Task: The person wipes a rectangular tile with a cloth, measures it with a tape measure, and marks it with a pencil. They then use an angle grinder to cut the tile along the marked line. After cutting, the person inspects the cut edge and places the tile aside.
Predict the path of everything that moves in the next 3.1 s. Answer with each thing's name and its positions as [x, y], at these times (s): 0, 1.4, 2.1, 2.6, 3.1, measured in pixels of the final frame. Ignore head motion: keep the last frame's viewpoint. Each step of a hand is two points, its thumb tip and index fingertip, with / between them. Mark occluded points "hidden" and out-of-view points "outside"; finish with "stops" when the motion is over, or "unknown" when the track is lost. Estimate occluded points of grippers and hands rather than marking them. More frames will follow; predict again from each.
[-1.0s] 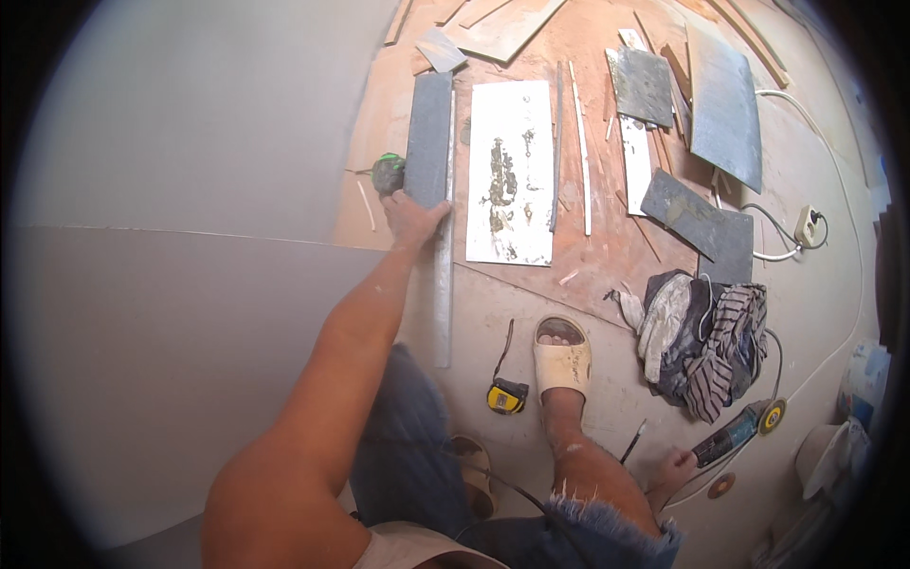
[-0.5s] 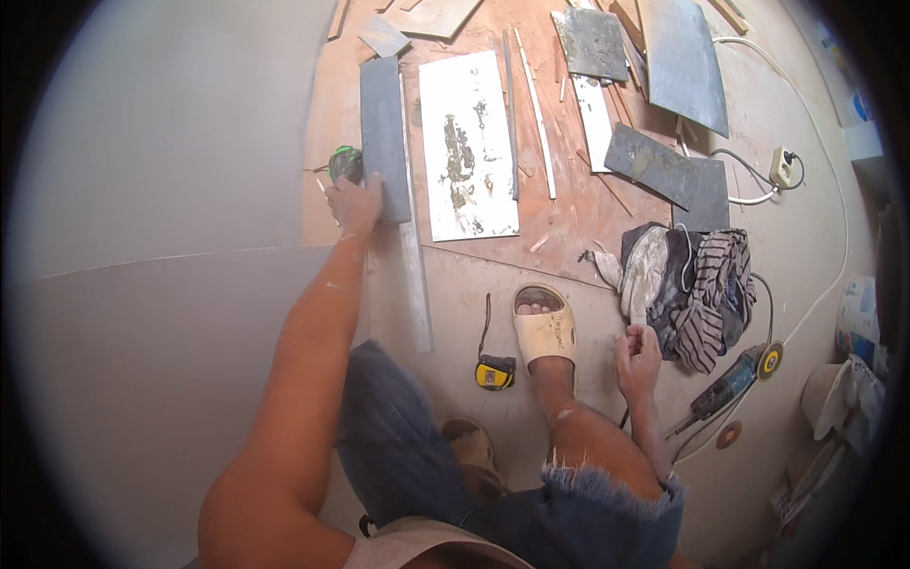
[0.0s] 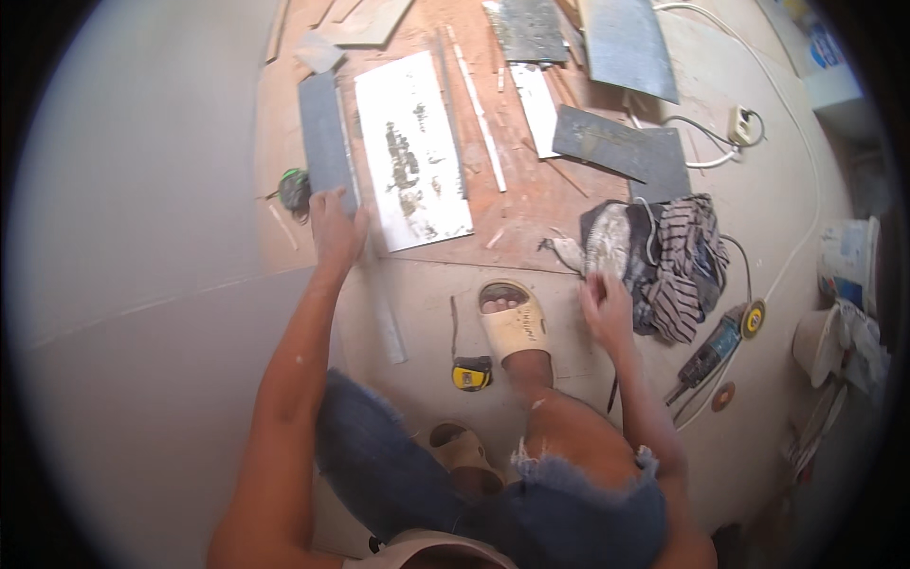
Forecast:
long blue-gray rectangular tile: [326, 141] [329, 159] stops
dark gray stained tile: [601, 144] [469, 228] [470, 208] stops
left hand: [364, 210]/[343, 190] [489, 384]/[496, 356] [483, 373]/[486, 340] stops
right hand: [586, 285]/[595, 279] [508, 254]/[506, 200] [513, 213]/[518, 206] [510, 211]/[517, 205] [512, 228]/[516, 229]

